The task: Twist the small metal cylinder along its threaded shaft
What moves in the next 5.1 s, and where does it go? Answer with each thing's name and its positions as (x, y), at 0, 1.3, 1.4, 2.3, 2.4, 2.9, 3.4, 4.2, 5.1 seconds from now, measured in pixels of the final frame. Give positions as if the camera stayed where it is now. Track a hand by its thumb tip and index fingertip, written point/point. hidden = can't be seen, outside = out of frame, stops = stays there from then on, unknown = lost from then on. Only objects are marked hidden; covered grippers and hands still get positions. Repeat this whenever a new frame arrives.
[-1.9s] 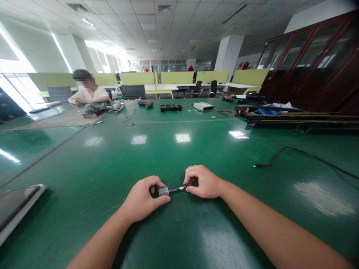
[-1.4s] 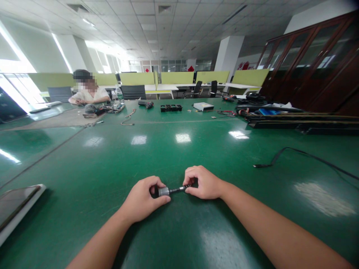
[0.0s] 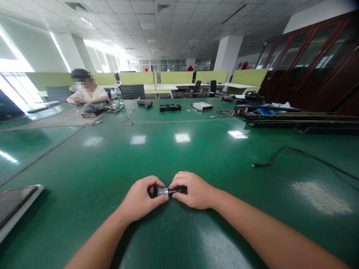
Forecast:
black coil spring: (176, 191) (177, 191) (177, 192) (178, 191) (179, 191) (187, 186) (186, 187) (177, 191) (177, 190)
right hand: (175, 195)/(169, 193) (175, 198)/(173, 194) (175, 198)/(173, 194) (176, 196)/(176, 194) (177, 196)/(177, 194) (185, 192)/(185, 191) (184, 193)/(184, 192) (176, 195)/(171, 192) (172, 197)/(167, 192)

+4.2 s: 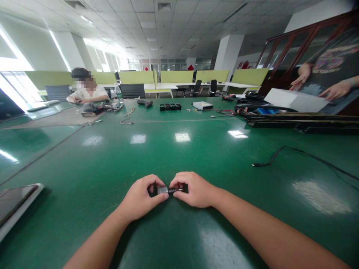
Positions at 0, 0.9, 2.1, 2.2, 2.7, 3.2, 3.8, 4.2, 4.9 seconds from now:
black coil spring: (177, 190) (177, 189) (178, 190) (178, 190) (179, 191) (188, 186) (178, 188) stops
right hand: (176, 194)/(171, 192) (172, 196)/(167, 191) (178, 196)/(175, 194) (178, 196)/(176, 193) (178, 196)/(178, 193) (187, 190)/(186, 189) (174, 197)/(169, 188) (173, 196)/(171, 194) (173, 198)/(170, 194)

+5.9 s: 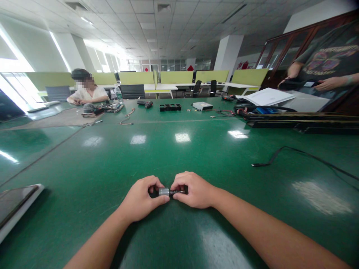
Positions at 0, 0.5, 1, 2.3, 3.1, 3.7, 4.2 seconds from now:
black coil spring: (178, 192) (178, 191) (178, 192) (184, 187) (177, 189) (175, 186) (173, 186)
left hand: (167, 198)/(163, 194) (167, 198)/(163, 195) (168, 197)/(164, 194) (166, 195)/(161, 192) (165, 198)/(162, 189) (161, 195)/(160, 186) (161, 195)/(160, 187)
right hand: (176, 196)/(173, 196) (177, 197)/(174, 195) (175, 199)/(176, 195) (181, 193)/(179, 188) (176, 194)/(171, 189) (173, 192)/(169, 189) (172, 192)/(169, 188)

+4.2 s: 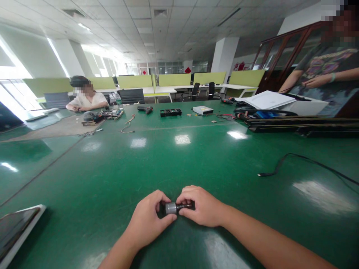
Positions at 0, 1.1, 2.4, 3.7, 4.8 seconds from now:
black coil spring: (184, 206) (186, 207) (187, 207) (197, 204) (186, 208)
right hand: (182, 213)/(179, 208) (183, 213)/(181, 210) (185, 215)/(186, 210) (195, 210)/(196, 208) (185, 214)/(182, 210)

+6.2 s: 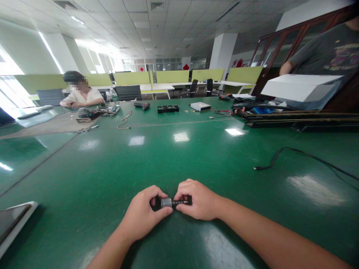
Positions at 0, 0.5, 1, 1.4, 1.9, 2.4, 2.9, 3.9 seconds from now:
black coil spring: (180, 202) (180, 202) (181, 202) (182, 202) (187, 202) (193, 199) (183, 201) (180, 202)
right hand: (179, 208)/(177, 206) (178, 209)/(178, 206) (180, 209)/(181, 206) (181, 208)/(183, 204) (186, 209)/(187, 204) (192, 205)/(193, 202) (181, 209)/(182, 204) (179, 209)/(175, 205)

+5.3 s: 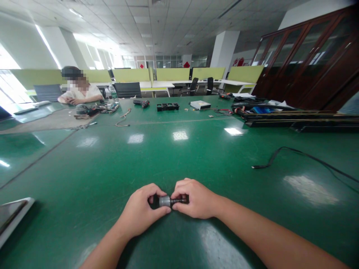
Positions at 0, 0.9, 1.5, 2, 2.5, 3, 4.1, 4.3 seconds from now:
black coil spring: (178, 200) (179, 201) (180, 201) (181, 201) (185, 198) (189, 194) (176, 199) (175, 198)
right hand: (175, 208)/(172, 204) (178, 207)/(176, 204) (177, 207)/(177, 203) (180, 207)/(181, 203) (184, 204)/(184, 201) (188, 198)/(188, 197) (178, 204)/(167, 192) (176, 203)/(173, 201)

